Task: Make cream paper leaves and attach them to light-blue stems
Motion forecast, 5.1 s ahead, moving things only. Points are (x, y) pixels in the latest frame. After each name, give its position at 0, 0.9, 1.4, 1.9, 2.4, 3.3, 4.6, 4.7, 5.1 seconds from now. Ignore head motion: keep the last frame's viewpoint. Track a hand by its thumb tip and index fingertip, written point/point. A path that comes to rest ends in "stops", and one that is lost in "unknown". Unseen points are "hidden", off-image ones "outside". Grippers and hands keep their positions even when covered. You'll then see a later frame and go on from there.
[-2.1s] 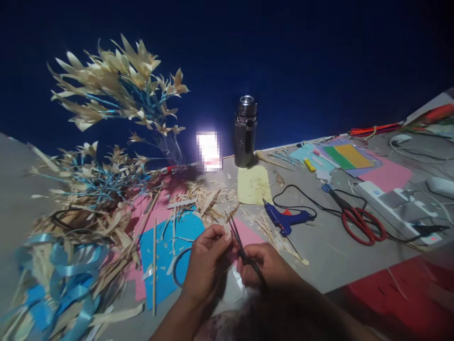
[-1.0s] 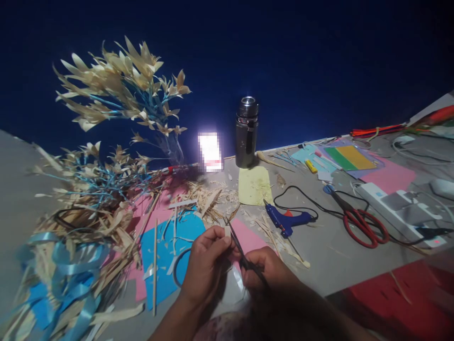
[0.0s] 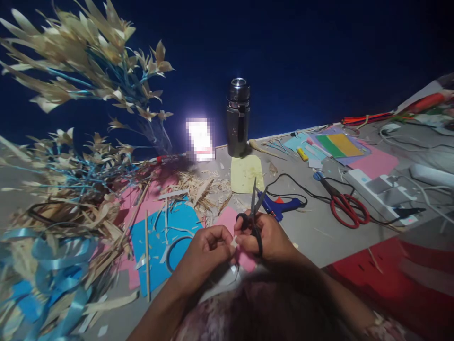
black-handled scissors: (253, 218) (236, 248) (236, 248) (237, 246) (253, 208) (252, 212) (233, 240) stops
small cream paper leaf: (234, 242) (216, 229) (215, 228) (217, 227) (230, 228) (229, 231) (219, 219) stops
left hand: (238, 245)/(229, 252) (214, 229)/(210, 231) (215, 229)/(210, 232) (217, 226)/(213, 230) (230, 227)/(228, 234) (229, 228)/(224, 235) (224, 219)/(219, 225) (224, 220)/(219, 226) (224, 222)/(220, 229)
right hand: (237, 242)/(237, 230) (238, 277)/(254, 273) (238, 276)/(254, 272) (236, 273)/(256, 271) (230, 230)/(235, 221) (234, 234)/(236, 224) (229, 264)/(237, 269) (229, 264)/(238, 268) (235, 265)/(239, 271)

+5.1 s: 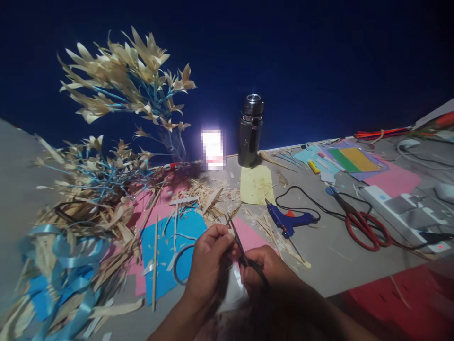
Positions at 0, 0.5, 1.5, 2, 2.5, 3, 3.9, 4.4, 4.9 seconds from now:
black-handled scissors: (243, 253) (263, 227) (245, 260) (245, 261) (265, 233) (267, 235) (294, 213) (322, 211) (326, 216)
small cream paper leaf: (231, 232) (239, 248) (232, 243) (232, 244) (242, 249) (244, 248) hidden hidden hidden
left hand: (236, 233)/(231, 239) (238, 239)/(233, 244) (233, 242)/(228, 246) (233, 242)/(228, 246) (241, 245)/(235, 252) (249, 249)/(242, 253) (227, 188)/(221, 194) (231, 167)/(229, 167) (222, 167)/(219, 173)
right hand: (245, 280)/(248, 287) (242, 254)/(248, 249) (243, 292)/(258, 294) (242, 295)/(259, 294) (240, 260)/(245, 248) (245, 257)/(249, 247) (271, 227)/(274, 229) (296, 218)/(299, 222) (303, 223)/(304, 228)

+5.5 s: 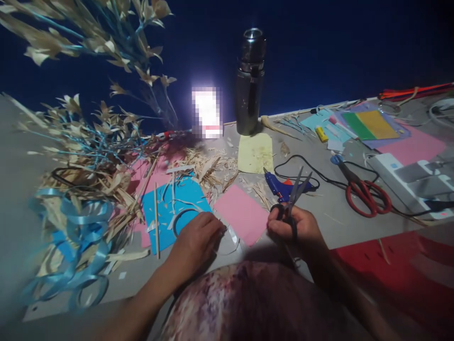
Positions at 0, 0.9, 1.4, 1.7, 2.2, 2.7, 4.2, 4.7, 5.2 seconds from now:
black-handled scissors: (289, 206) (279, 207) (255, 201) (259, 200) (270, 203) (264, 215) (265, 217) (267, 198) (266, 208)
cream paper strip: hidden hidden (236, 219) (237, 214) (237, 210) (241, 212) (242, 204) (237, 207) (238, 206)
left hand: (218, 229)/(222, 234) (208, 237)/(206, 244) (235, 225)/(227, 234) (233, 218)/(231, 228) (217, 213)/(222, 217) (229, 214)/(227, 229) (232, 205)/(236, 207) (222, 203)/(226, 192) (243, 214)/(239, 216)
right hand: (268, 225)/(274, 225) (260, 226)/(266, 229) (240, 221)/(241, 211) (242, 215)/(244, 209) (250, 208)/(253, 208) (255, 213)/(256, 215) (255, 205)/(255, 212) (242, 216)/(248, 212) (237, 216)/(247, 213)

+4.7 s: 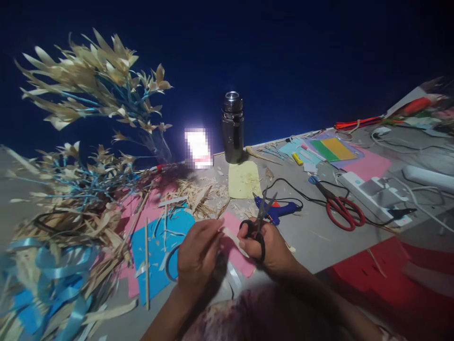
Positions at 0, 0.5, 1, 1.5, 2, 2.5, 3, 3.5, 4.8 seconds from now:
black-handled scissors: (258, 224) (259, 234) (240, 252) (242, 249) (245, 242) (251, 207) (255, 198) (250, 199) (242, 244)
cream paper strip: (232, 236) (232, 235) (221, 236) (222, 234) (228, 224) (234, 224) (233, 222) (230, 218) (219, 227)
left hand: (217, 234)/(221, 223) (238, 243)/(234, 245) (223, 239)/(219, 242) (212, 227)/(217, 230) (233, 223)/(232, 232) (233, 223)/(230, 229) (230, 228)/(228, 228) (221, 230)/(221, 228) (218, 225)/(214, 230)
right hand: (237, 245)/(242, 240) (232, 246)/(241, 241) (242, 275)/(255, 266) (239, 270)/(259, 262) (244, 258)/(259, 254) (234, 226)/(240, 220) (235, 215)/(240, 212) (229, 216)/(235, 213) (244, 266)/(240, 264)

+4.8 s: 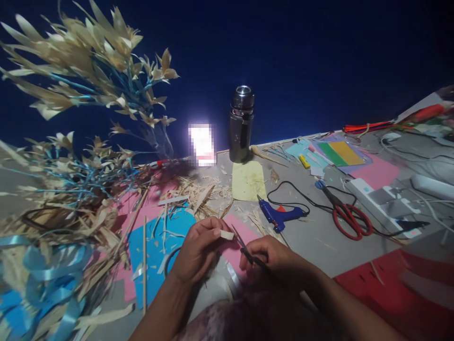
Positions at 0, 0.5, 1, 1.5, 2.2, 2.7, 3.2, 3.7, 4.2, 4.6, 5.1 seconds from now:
black-handled scissors: (248, 252) (247, 257) (247, 259) (252, 257) (260, 213) (232, 245) stops
cream paper strip: (226, 235) (226, 239) (224, 242) (226, 239) (239, 241) (222, 223) stops
left hand: (225, 232)/(220, 237) (226, 236)/(221, 238) (224, 238)/(220, 240) (225, 235)/(222, 238) (236, 240)/(230, 244) (224, 224)/(219, 231) (224, 227)/(217, 232) stops
right hand: (250, 276)/(245, 274) (250, 288)/(257, 288) (252, 288)/(266, 285) (252, 279)/(267, 277) (241, 232)/(242, 225) (222, 269)/(229, 275) (221, 269)/(233, 275) (225, 270)/(236, 275) (224, 271)/(241, 275) (225, 269)/(239, 277) (226, 270)/(236, 278)

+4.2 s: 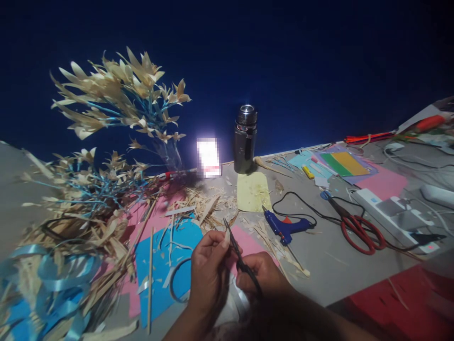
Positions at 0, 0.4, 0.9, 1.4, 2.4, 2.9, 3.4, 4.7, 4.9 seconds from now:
black-handled scissors: (239, 259) (240, 258) (240, 258) (240, 258) (240, 258) (267, 234) (263, 244) (263, 234) (263, 234)
cream paper strip: (227, 237) (227, 236) (228, 236) (229, 235) (229, 236) (241, 240) (242, 264) (238, 251) (240, 254)
left hand: (230, 239)/(225, 246) (229, 239)/(226, 246) (230, 238)/(227, 246) (231, 237)/(227, 245) (231, 237)/(228, 244) (244, 247)/(237, 246) (244, 258)/(239, 262) (240, 248)/(235, 251) (242, 257)/(237, 260)
right hand: (232, 284)/(248, 289) (233, 283)/(247, 291) (234, 283)/(244, 292) (234, 284)/(245, 294) (233, 282)/(246, 290) (241, 252)/(246, 241) (245, 276)/(247, 263) (238, 255)/(243, 246) (242, 258)/(246, 247)

